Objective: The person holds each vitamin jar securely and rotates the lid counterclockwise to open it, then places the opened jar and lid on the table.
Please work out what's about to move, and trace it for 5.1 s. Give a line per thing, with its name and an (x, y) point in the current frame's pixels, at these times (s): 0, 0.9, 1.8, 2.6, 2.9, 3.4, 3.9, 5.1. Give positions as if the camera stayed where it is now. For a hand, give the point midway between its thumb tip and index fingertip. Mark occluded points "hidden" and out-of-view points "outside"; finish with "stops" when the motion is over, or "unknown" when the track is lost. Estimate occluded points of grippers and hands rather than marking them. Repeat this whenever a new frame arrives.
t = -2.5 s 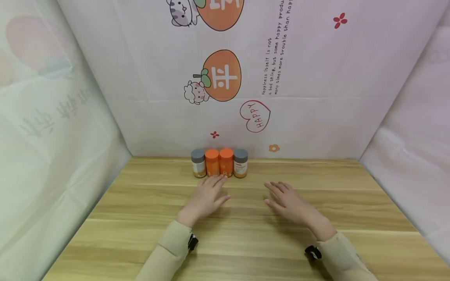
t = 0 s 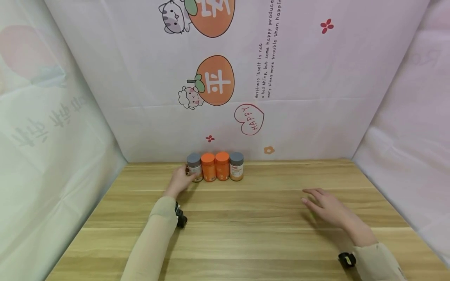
white-labeled vitamin jar: (196, 172) (196, 171) (189, 171) (190, 173) (192, 175) (199, 178) (205, 181) (224, 187)
gray jar lid: (194, 158) (194, 158) (187, 157) (192, 160) (195, 162) (203, 165) (210, 169) (233, 177)
left hand: (199, 169) (200, 168) (194, 167) (196, 171) (199, 173) (205, 177) (212, 182) (230, 189)
right hand: (308, 195) (308, 195) (299, 194) (284, 191) (282, 190) (278, 189) (274, 188) (265, 189)

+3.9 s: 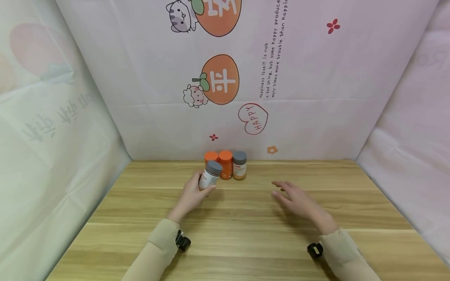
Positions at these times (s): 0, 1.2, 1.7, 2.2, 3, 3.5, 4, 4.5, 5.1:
white-labeled vitamin jar: (209, 180) (227, 185) (234, 188) (241, 191) (246, 196) stops
gray jar lid: (214, 168) (236, 176) (243, 180) (251, 184) (258, 192) stops
left hand: (215, 180) (234, 188) (240, 190) (247, 193) (252, 200) stops
right hand: (277, 187) (268, 188) (264, 186) (262, 185) (257, 184) (257, 187) (258, 187) (259, 188) (259, 190)

